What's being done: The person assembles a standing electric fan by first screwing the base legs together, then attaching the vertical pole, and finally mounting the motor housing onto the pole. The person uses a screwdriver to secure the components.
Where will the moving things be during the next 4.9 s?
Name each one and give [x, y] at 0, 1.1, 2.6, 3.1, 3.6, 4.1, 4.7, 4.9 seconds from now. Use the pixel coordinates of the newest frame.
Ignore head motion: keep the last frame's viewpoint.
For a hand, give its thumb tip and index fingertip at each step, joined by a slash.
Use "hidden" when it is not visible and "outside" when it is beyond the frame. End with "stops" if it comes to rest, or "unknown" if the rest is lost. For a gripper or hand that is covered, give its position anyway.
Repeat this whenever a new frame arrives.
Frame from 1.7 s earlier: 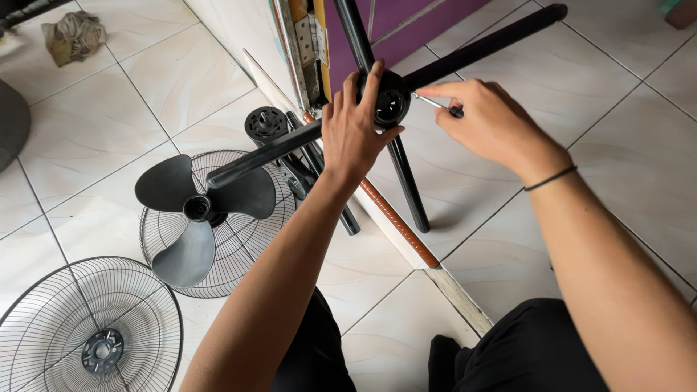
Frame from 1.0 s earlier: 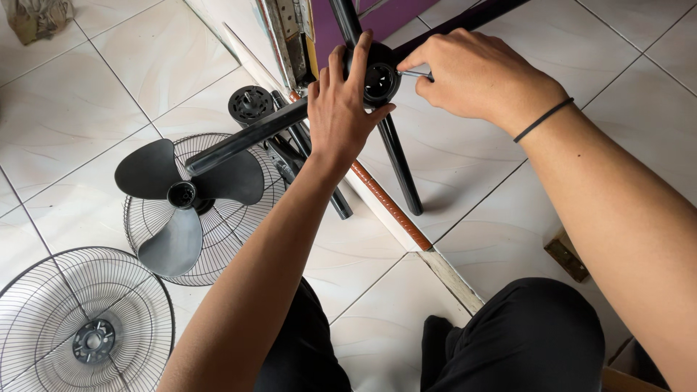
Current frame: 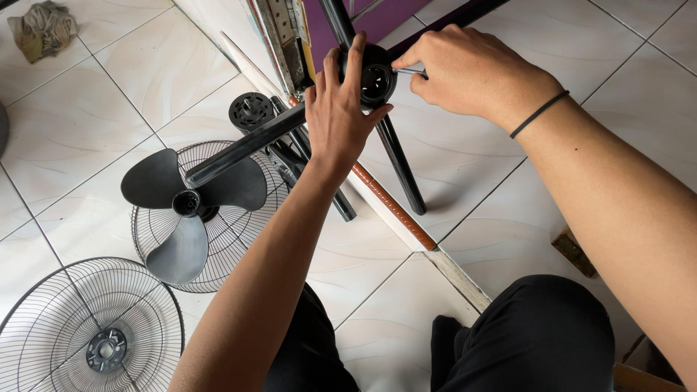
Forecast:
black-handled screwdriver: [419, 72] [412, 72] [436, 70] [439, 68] [430, 72] stops
left hand: [389, 113]/[357, 36] [389, 112]/[359, 35] [396, 112]/[367, 31] [395, 112]/[365, 31] [393, 112]/[370, 31] [393, 113]/[368, 33] [398, 108]/[367, 24] [399, 109]/[368, 23]
right hand: [425, 81]/[396, 68] [415, 92]/[411, 59] [429, 76]/[447, 70] [431, 72]/[446, 68] [435, 65]/[453, 85] [430, 57]/[440, 80] [424, 78]/[438, 75] [423, 74]/[439, 76]

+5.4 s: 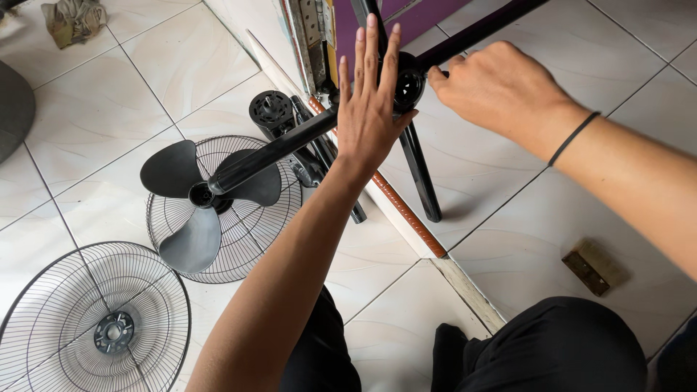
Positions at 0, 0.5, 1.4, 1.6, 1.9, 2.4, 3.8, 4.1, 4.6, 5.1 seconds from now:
black-handled screwdriver: [443, 74] [443, 63] [434, 76] [451, 73] [447, 75] [456, 74] [462, 74] [454, 82] [457, 73] [458, 75]
right hand: [462, 83]/[444, 68] [459, 79]/[445, 65] [444, 79]/[446, 79] [446, 85]/[455, 75] [447, 89]/[448, 68] [459, 83]/[477, 79] [464, 90]/[480, 70] [471, 77]/[488, 100] [461, 80]/[476, 74] [464, 87]/[469, 73]

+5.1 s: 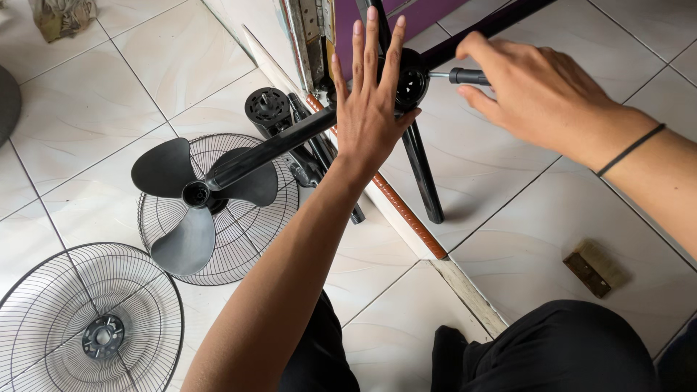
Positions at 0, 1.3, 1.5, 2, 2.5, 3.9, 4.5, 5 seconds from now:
black cross-shaped fan base: [409, 82] [411, 84] [410, 82] [412, 82] [412, 81] [409, 106] [422, 165] [450, 163]
black-handled screwdriver: [463, 76] [462, 80] [454, 78] [459, 75] [453, 69] [450, 109] [493, 199] [583, 162]
left hand: [418, 113]/[400, 26] [420, 114]/[402, 28] [419, 114]/[401, 27] [421, 113]/[402, 31] [420, 115]/[401, 36] [414, 140]/[402, 63] [416, 206]/[434, 133] [439, 204]/[461, 134]
right hand: [469, 88]/[474, 74] [460, 91]/[457, 69] [473, 87]/[456, 67] [466, 84]/[458, 64] [482, 77]/[453, 63] [456, 118]/[467, 103] [489, 208]/[501, 203] [559, 166]/[568, 161]

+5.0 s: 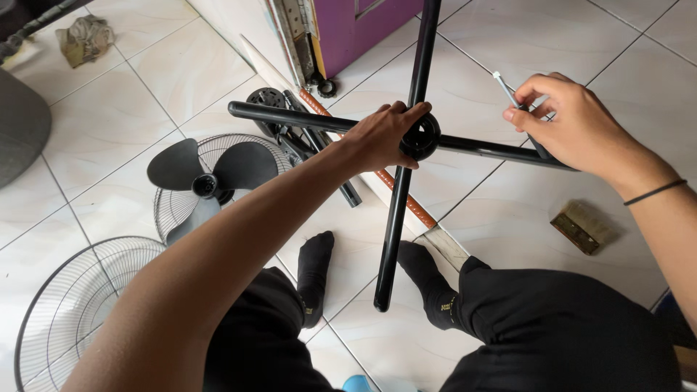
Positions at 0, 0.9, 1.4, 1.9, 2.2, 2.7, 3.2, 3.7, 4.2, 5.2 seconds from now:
black cross-shaped fan base: [419, 134] [418, 135] [421, 130] [405, 137] stops
black-handled screwdriver: [521, 108] [529, 212] [520, 218] [506, 213] stops
black fan pole: [319, 143] [319, 143] [319, 143] [319, 143] [319, 143] [319, 143] [304, 145] [300, 158] [275, 114] [439, 13]
left hand: [413, 172]/[425, 105] [413, 163]/[426, 116] [418, 159]/[429, 107] [359, 121]/[362, 70] [308, 132]/[299, 99] [307, 148]/[290, 146] [309, 144]/[291, 143] [297, 138]/[285, 143] [275, 85]/[272, 91] [446, 22]/outside
right hand: [503, 116]/[514, 112] [523, 204]/[531, 204] [509, 213]/[528, 203] [476, 150]/[484, 131] [381, 140]/[380, 123] [319, 177]/[314, 147] [317, 177]/[312, 143] [316, 189]/[310, 153] [299, 162]/[302, 107] outside

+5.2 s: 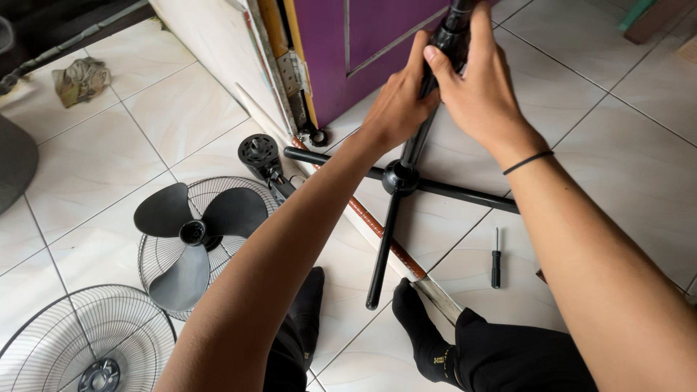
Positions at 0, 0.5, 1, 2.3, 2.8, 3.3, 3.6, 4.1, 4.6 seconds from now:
black fan pole: [429, 89] [432, 86] [431, 88] [425, 101] [422, 107] [417, 118] [416, 115] [420, 119] [407, 118]
left hand: [435, 90]/[426, 35] [432, 95]/[429, 48] [434, 96]/[431, 50] [431, 109]/[422, 54] [429, 115]/[420, 67] [422, 123]/[407, 67] [426, 121]/[411, 70] [431, 128]/[416, 77] [413, 126]/[395, 71]
right hand: [430, 50]/outside [428, 56]/[454, 31] [430, 58]/[456, 29] [424, 70]/[454, 33] [417, 79]/[446, 53] [411, 88]/[438, 65] [410, 89]/[438, 67] [418, 97]/[445, 73] [397, 96]/[427, 64]

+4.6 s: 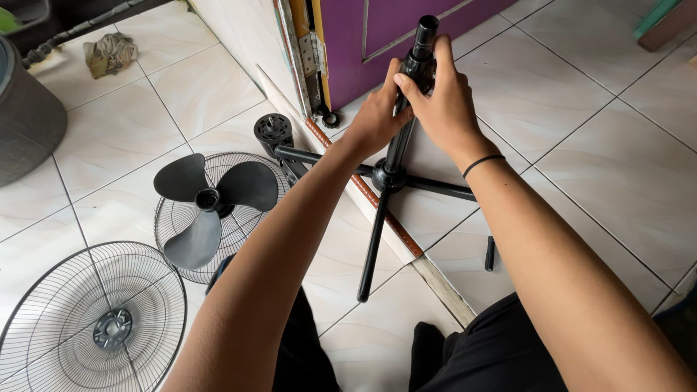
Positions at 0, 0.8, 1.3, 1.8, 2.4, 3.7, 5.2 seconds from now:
black fan pole: [406, 100] [401, 96] [409, 82] [417, 87] [410, 91] [412, 82] [413, 94]
left hand: [412, 110]/[397, 57] [414, 107]/[399, 81] [420, 105]/[400, 81] [424, 119]/[404, 83] [426, 123]/[402, 85] [428, 122]/[396, 110] [423, 130]/[397, 124]
right hand: [397, 77]/[426, 48] [392, 78]/[422, 25] [401, 23]/[409, 12] [417, 8]/[414, 48] [396, 27]/[389, 39] [399, 22]/[402, 34] [398, 22]/[411, 56]

